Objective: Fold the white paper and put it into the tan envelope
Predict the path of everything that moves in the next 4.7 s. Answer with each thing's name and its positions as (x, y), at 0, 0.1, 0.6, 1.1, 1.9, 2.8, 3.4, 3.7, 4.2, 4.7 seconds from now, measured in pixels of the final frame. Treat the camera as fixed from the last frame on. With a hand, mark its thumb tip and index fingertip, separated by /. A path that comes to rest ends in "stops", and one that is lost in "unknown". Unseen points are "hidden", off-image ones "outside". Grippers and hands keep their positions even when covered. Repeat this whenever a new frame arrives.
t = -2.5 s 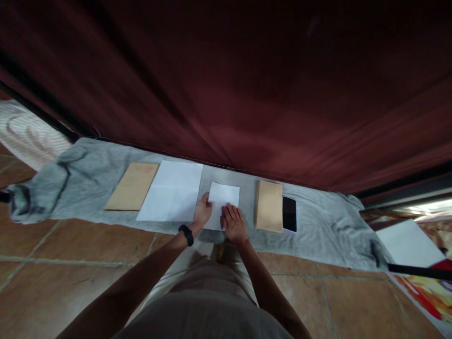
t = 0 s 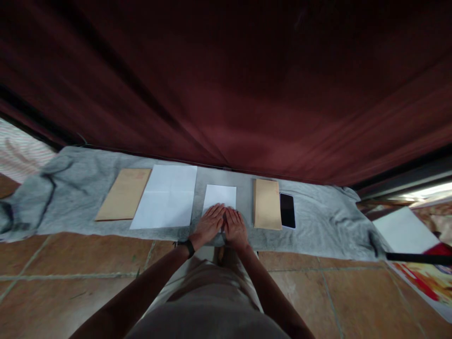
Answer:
left hand: (221, 220)/(225, 210) (223, 218)/(228, 208) (228, 207)/(232, 199) (218, 224)/(220, 212) (218, 207)/(220, 197) (218, 219)/(217, 206) (217, 223)/(217, 210) (218, 223)/(218, 208) (220, 221)/(220, 208) (215, 222)/(211, 208)
right hand: (226, 222)/(226, 210) (227, 223)/(226, 211) (226, 223)/(226, 211) (222, 218)/(220, 207) (225, 200)/(226, 191) (225, 202)/(226, 192) (227, 230)/(228, 216) (227, 229)/(228, 216) (223, 225)/(225, 212) (224, 225)/(229, 213)

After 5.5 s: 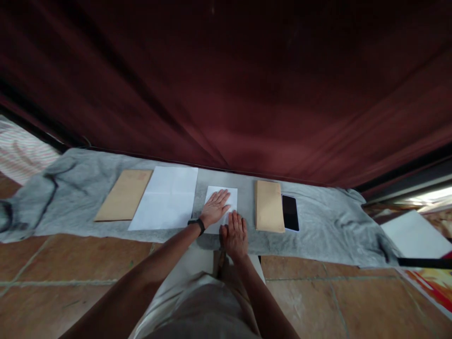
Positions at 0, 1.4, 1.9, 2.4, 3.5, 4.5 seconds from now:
small folded white paper: (220, 209) (220, 209) (221, 209) (220, 208) (230, 204) (221, 216)
left hand: (229, 206)/(230, 196) (212, 240)/(213, 223) (210, 215)/(208, 204) (211, 206)/(208, 209) (213, 205)/(213, 204) (217, 221)/(224, 210)
right hand: (225, 227)/(229, 214) (226, 240)/(226, 226) (232, 243)/(233, 228) (233, 242)/(234, 228) (243, 212)/(241, 207) (235, 242)/(227, 231)

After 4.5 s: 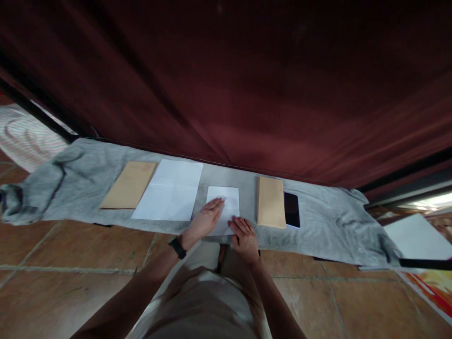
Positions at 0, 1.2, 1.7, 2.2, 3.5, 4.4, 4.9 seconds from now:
left hand: (218, 214)/(225, 204) (225, 227)/(231, 217) (214, 235)/(224, 226) (213, 228)/(224, 220) (215, 230)/(224, 219) (215, 231)/(225, 219) (226, 211)/(227, 199)
right hand: (236, 235)/(228, 224) (235, 235)/(230, 221) (236, 234)/(230, 221) (230, 226)/(226, 214) (229, 211)/(231, 199) (225, 232)/(225, 219) (225, 232)/(225, 219)

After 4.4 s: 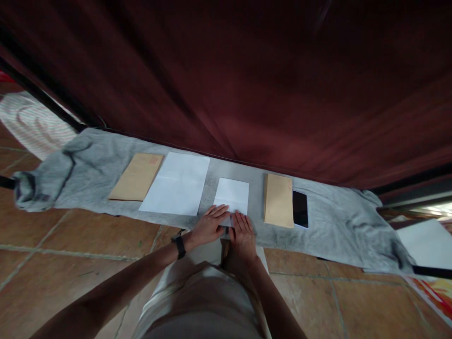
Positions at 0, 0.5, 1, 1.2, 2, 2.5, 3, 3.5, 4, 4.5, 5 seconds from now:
left hand: (222, 226)/(232, 215) (234, 207)/(235, 194) (221, 228)/(227, 214) (219, 227)/(227, 216) (216, 219)/(219, 219) (217, 206)/(217, 209) (218, 199)/(217, 202) (219, 196)/(217, 203) (219, 194)/(217, 200) stops
right hand: (232, 228)/(232, 215) (232, 228)/(232, 215) (232, 229)/(231, 220) (233, 228)/(231, 220) (245, 228)/(240, 223) (248, 211)/(246, 212) (247, 206)/(248, 210) (247, 202)/(249, 207) (248, 199)/(250, 203) (248, 196)/(250, 200) (243, 202)/(244, 195)

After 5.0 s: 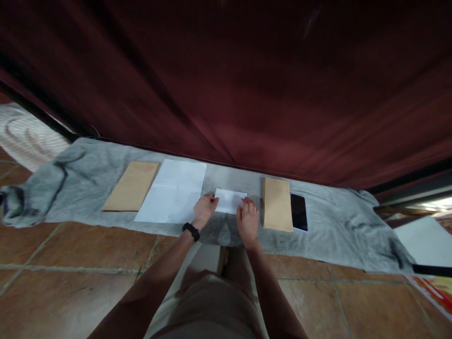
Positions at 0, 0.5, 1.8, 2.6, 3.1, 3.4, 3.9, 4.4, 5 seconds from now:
left hand: (217, 199)/(214, 203) (217, 199)/(214, 202) (219, 201)/(216, 199) (229, 229)/(231, 212) (228, 229)/(231, 213) (229, 231)/(230, 215) (226, 233)/(226, 213) stops
right hand: (241, 208)/(241, 201) (231, 215)/(232, 205) (230, 216)/(230, 205) (231, 216)/(231, 206) (225, 227)/(228, 212) (229, 229)/(235, 213) (231, 221)/(233, 209) (233, 217)/(235, 205) (227, 207)/(226, 197)

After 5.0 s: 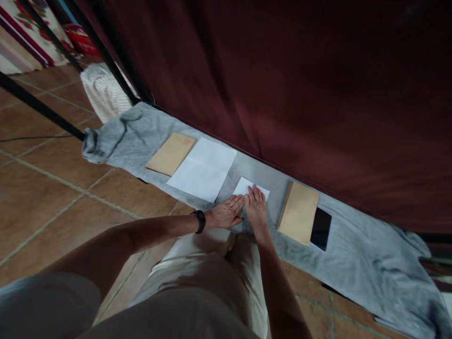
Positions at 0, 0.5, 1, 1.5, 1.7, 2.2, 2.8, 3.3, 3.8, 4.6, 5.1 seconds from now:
left hand: (240, 220)/(245, 203) (240, 216)/(245, 201) (247, 196)/(250, 183) (247, 195)/(248, 183) (245, 204)/(248, 193) (246, 201)/(251, 199) (246, 203)/(241, 202) (236, 201)/(234, 196) (233, 201)/(234, 192) (244, 228)/(250, 214) (245, 215)/(250, 202)
right hand: (247, 197)/(249, 188) (250, 195)/(255, 186) (251, 195)/(255, 185) (258, 204)/(267, 195) (260, 208)/(267, 199) (265, 210)/(268, 201) (256, 208)/(259, 201) (265, 210)/(268, 201) (245, 218)/(248, 207) (248, 232)/(252, 216) (252, 226)/(254, 214)

